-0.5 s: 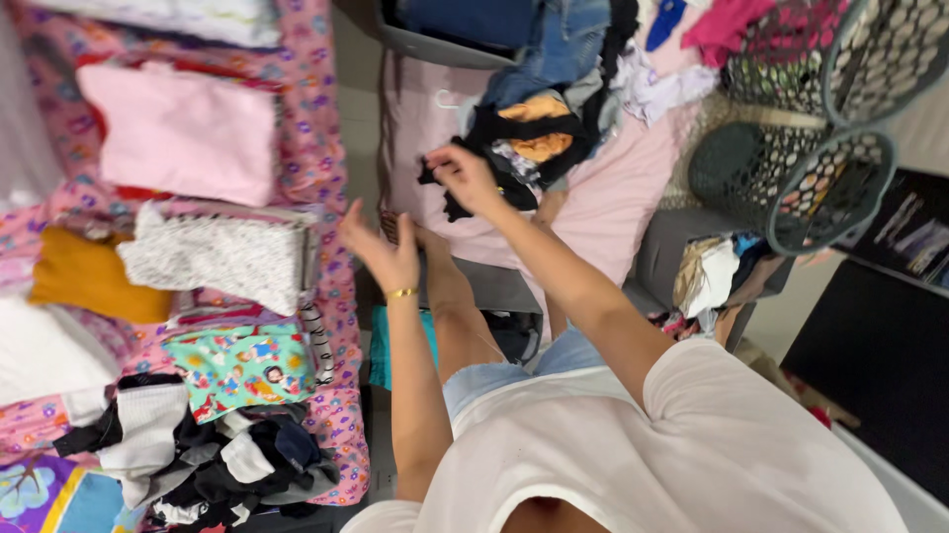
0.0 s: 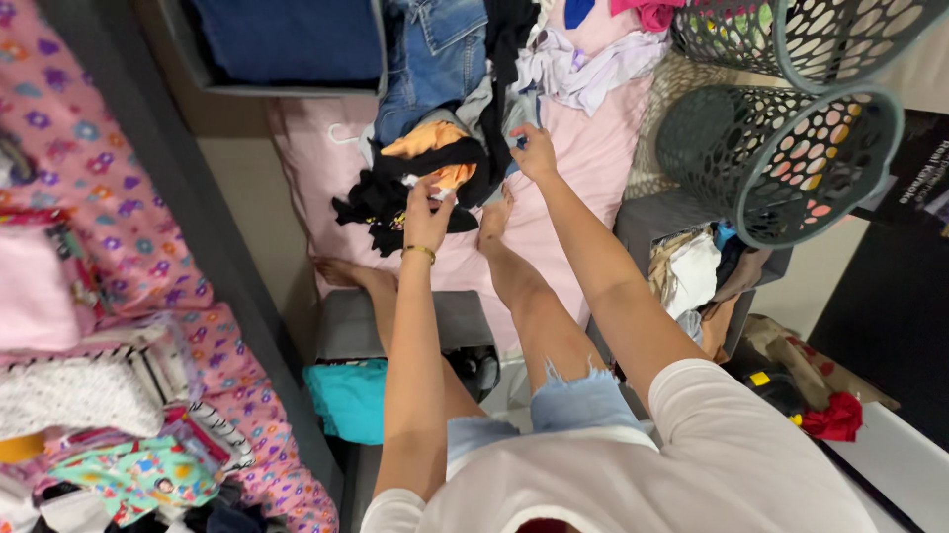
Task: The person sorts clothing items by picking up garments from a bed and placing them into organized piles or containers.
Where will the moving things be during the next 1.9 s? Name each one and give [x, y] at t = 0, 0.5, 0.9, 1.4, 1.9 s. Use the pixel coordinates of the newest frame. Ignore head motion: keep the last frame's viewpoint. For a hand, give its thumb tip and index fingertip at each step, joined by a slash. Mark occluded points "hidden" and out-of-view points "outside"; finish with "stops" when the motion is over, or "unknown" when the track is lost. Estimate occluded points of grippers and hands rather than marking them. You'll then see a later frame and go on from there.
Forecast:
small light gray garment: [522, 116] [507, 121] [524, 211] outside outside
left hand: [452, 195]/[436, 178] [466, 200]/[451, 187] [496, 211]/[468, 159] [422, 372]/[352, 319] [203, 466]/[162, 429]
right hand: [509, 148]/[510, 128] [494, 114]/[496, 103] [497, 196]/[491, 186] [418, 352]/[378, 302] [244, 351]/[218, 328]

